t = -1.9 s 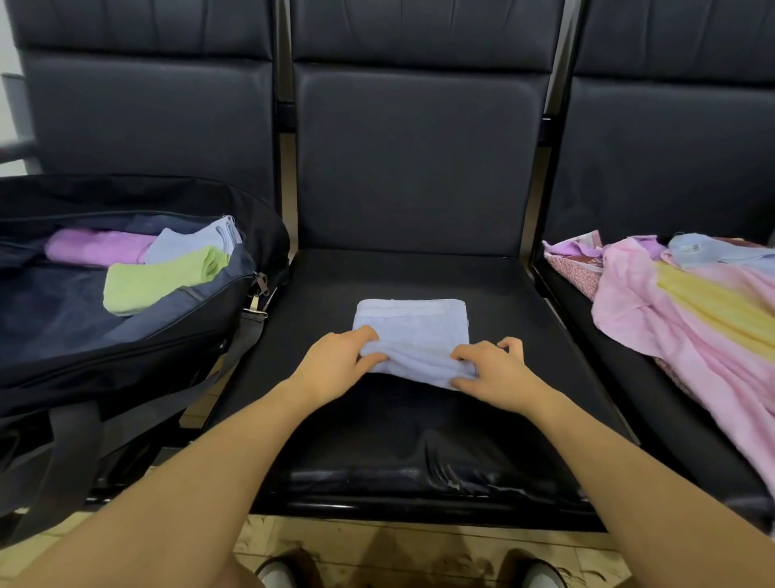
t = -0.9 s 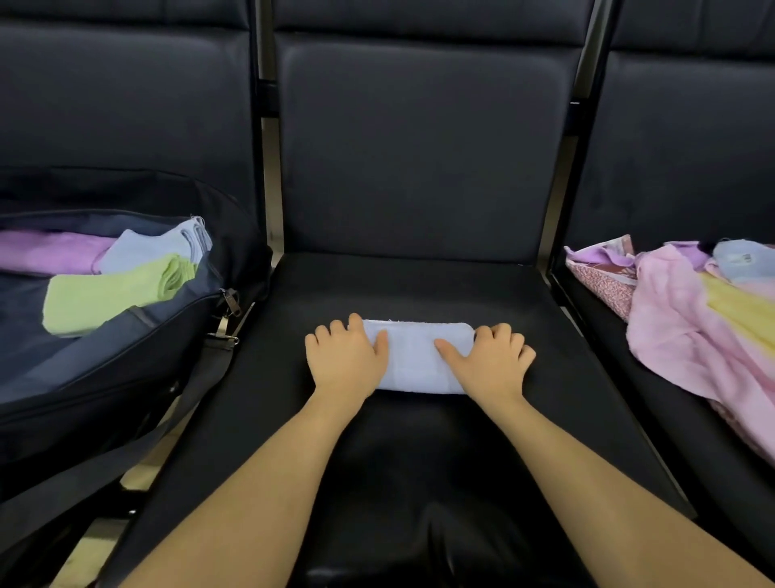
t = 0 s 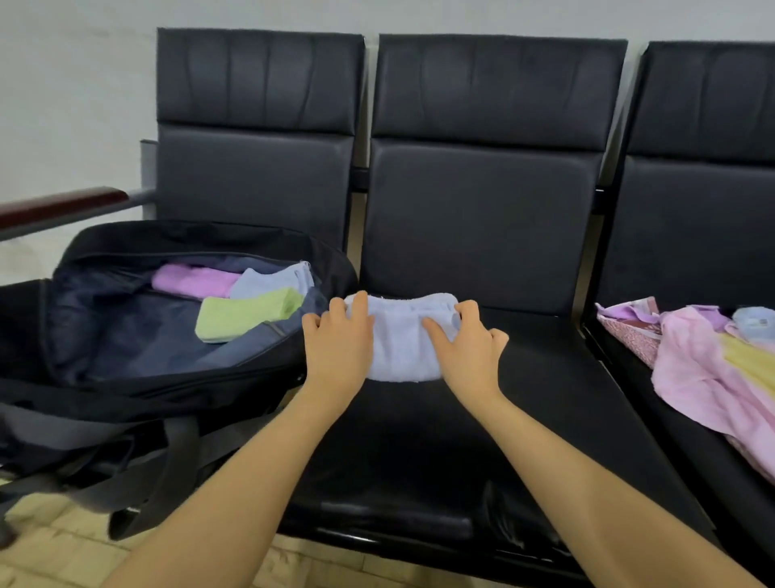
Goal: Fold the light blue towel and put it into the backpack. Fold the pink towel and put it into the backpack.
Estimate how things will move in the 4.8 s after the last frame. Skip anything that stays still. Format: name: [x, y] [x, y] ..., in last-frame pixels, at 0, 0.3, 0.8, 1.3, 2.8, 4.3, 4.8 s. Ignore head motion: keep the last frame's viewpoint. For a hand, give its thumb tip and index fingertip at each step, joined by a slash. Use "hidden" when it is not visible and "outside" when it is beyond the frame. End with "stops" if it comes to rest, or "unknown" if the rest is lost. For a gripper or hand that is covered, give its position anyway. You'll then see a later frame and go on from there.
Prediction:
light blue towel: [401, 338] [297, 289] [172, 268] [164, 312] [187, 313] stops
pink towel: [712, 382] [712, 382] [712, 382] [712, 382] [712, 382] outside [586, 393]
left hand: [354, 333]/[351, 309] [266, 286]/[259, 264] [130, 287]/[136, 249] [126, 299]/[138, 283] [451, 321]/[453, 297] [710, 351]/[716, 363] [501, 301]/[518, 305]
right hand: [431, 322]/[446, 329] [337, 268]/[358, 275] [203, 253]/[222, 255] [189, 300]/[206, 297] [498, 339]/[496, 317] outside/[766, 382] [594, 342]/[583, 330]

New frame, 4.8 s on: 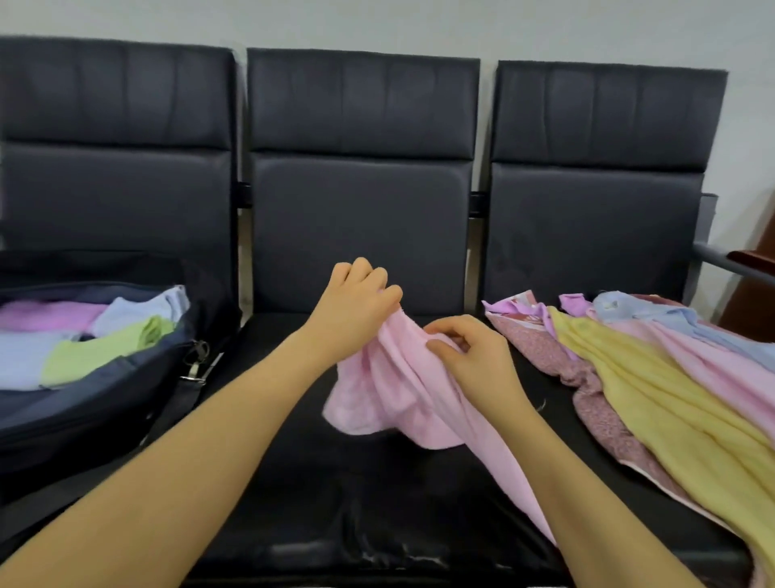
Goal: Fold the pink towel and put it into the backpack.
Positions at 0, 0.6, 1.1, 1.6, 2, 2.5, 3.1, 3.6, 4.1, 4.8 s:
pink towel: [418, 394] [398, 435] [396, 434] [361, 432] [355, 448] [341, 438] [348, 415] [342, 447] [361, 443] [364, 449]
left hand: [356, 310]/[369, 312] [367, 410]/[366, 391] [350, 411]/[354, 415] [318, 351]/[329, 356] [301, 392]/[304, 381] [281, 390]/[274, 377] [309, 335]/[320, 338] [306, 350]/[315, 362] [308, 383]/[313, 383] [285, 426]/[292, 422]
right hand: [435, 341]/[424, 332] [425, 385]/[426, 355] [419, 386]/[414, 388] [404, 364]/[381, 354] [334, 402]/[340, 393] [320, 357]/[312, 373] [378, 340]/[367, 350] [305, 393]/[333, 387] [358, 381]/[364, 396] [354, 383]/[356, 396]

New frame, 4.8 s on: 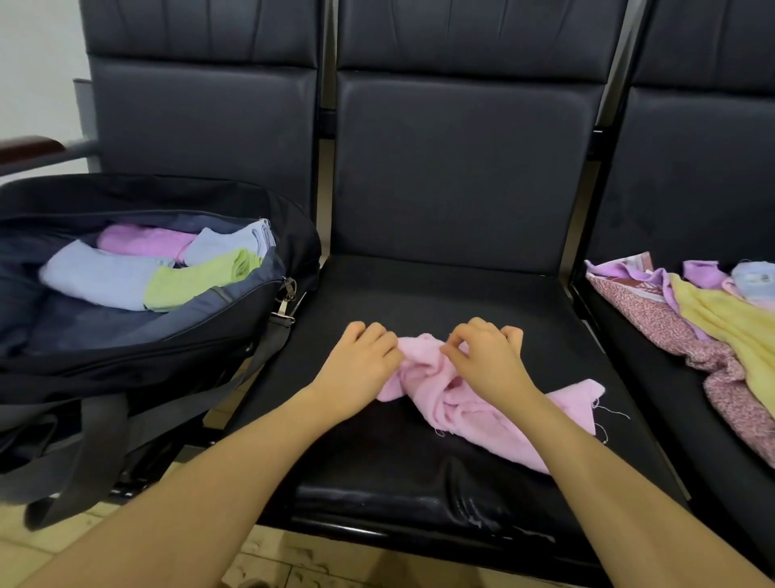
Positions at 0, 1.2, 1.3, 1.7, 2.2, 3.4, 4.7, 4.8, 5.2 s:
pink towel: [464, 410] [431, 361] [429, 362] [436, 363] [471, 318] [493, 276] [477, 287] [483, 271] [490, 273]
left hand: [374, 373]/[382, 370] [417, 234]/[417, 224] [435, 250]/[432, 256] [444, 233]/[441, 238] [372, 106]/[368, 117] [311, 71]/[335, 55] [309, 80]/[333, 64] [298, 66]/[332, 34] [280, 37]/outside
right hand: [449, 339]/[450, 353] [454, 226]/[449, 221] [455, 233]/[450, 226] [472, 239]/[466, 228] [624, 127]/[597, 124] outside [745, 150]/[774, 89] [770, 119]/outside outside

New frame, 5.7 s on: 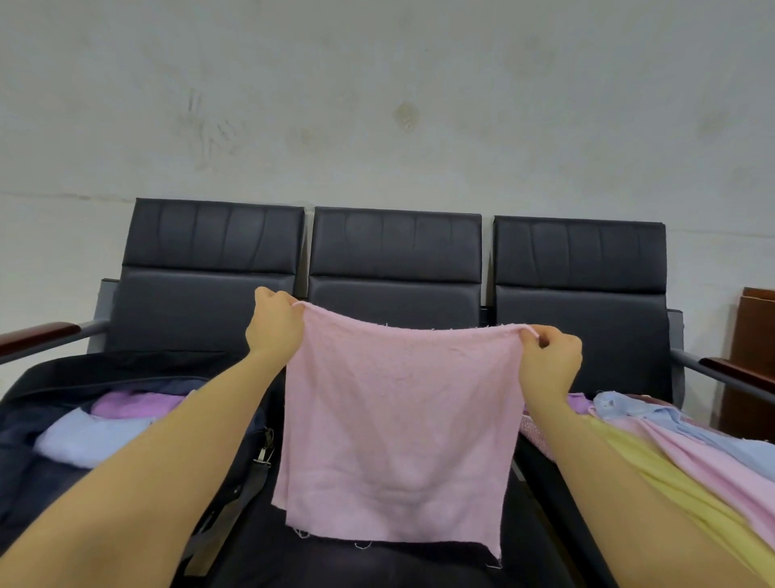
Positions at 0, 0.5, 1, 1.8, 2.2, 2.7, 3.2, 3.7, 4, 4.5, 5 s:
pink towel: [400, 430] [402, 415] [409, 438] [401, 443] [401, 437] [400, 348] [401, 482] [400, 487] [400, 491] [398, 513] [390, 514]
left hand: [288, 303]/[294, 314] [290, 286]/[286, 310] [301, 313]/[307, 323] [299, 332]/[305, 337] [313, 339]/[319, 342] [302, 321]/[305, 321] [296, 423]/[295, 427] [314, 419]/[306, 424] [334, 461]/[328, 436] [377, 514]/[369, 485] [314, 495]/[327, 459]
right hand: [532, 338]/[520, 343] [535, 316]/[527, 327] [540, 339]/[528, 339] [523, 359]/[521, 360] [499, 352]/[494, 353] [496, 329]/[492, 326] [500, 430]/[497, 434] [481, 432]/[482, 437] [459, 437]/[466, 428] [431, 510]/[429, 482] [423, 513]/[417, 491]

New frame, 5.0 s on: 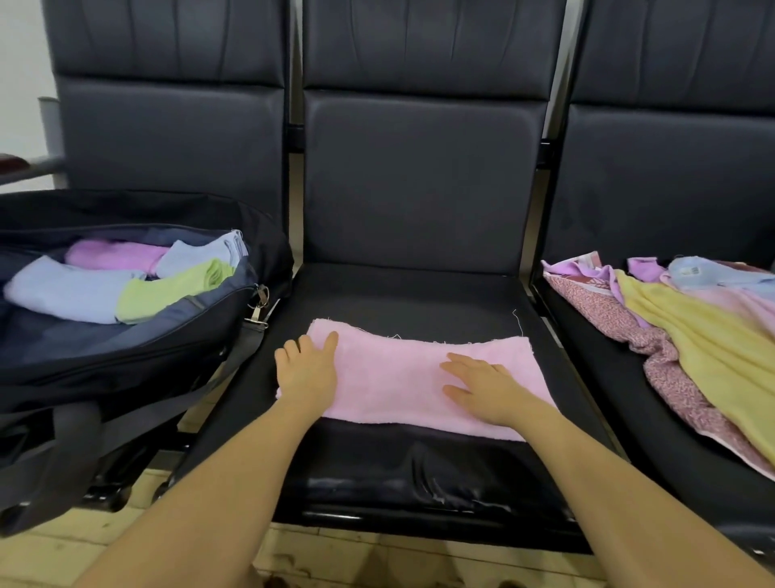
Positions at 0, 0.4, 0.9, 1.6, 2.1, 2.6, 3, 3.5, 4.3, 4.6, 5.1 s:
pink towel: [406, 382] [402, 383] [390, 379] [426, 385] [425, 383] [415, 382] [417, 373] [418, 373] [421, 366] [422, 366] [425, 356]
left hand: [319, 359]/[333, 322] [329, 323]/[347, 289] [377, 324]/[389, 313] [397, 347]/[399, 329] [399, 342]/[402, 325] [391, 371]/[390, 340] [389, 367]/[390, 345] [417, 412]/[438, 401] [415, 408]/[417, 383] [390, 376]/[389, 372] [385, 336]/[378, 321]
right hand: [445, 383]/[439, 360] [407, 395]/[400, 367] [413, 380]/[405, 364] [459, 349]/[476, 331] [452, 338]/[452, 329] [418, 368]/[412, 350] [431, 369]/[424, 364] [458, 414]/[454, 396] [467, 397]/[469, 393] [471, 379]/[468, 381] [463, 356]/[463, 349]

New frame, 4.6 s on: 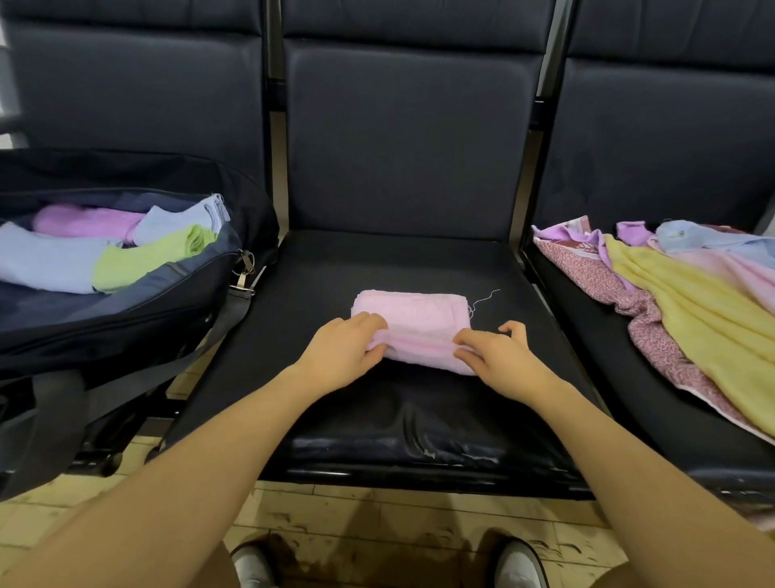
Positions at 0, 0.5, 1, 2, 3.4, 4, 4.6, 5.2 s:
pink towel: [412, 330] [415, 318] [403, 308] [398, 318] [33, 242] [11, 303] [24, 303] outside
left hand: [380, 339]/[379, 336] [375, 300]/[367, 286] [359, 283]/[343, 291] [355, 293]/[345, 291] outside outside [11, 288]/outside [38, 263]/[38, 237]
right hand: [460, 341]/[457, 343] [452, 319]/[452, 313] [443, 294]/[455, 287] [427, 311]/[448, 311] [77, 219]/[104, 231] [38, 290]/[60, 295] [47, 300]/[62, 276] [91, 269]/[96, 246]

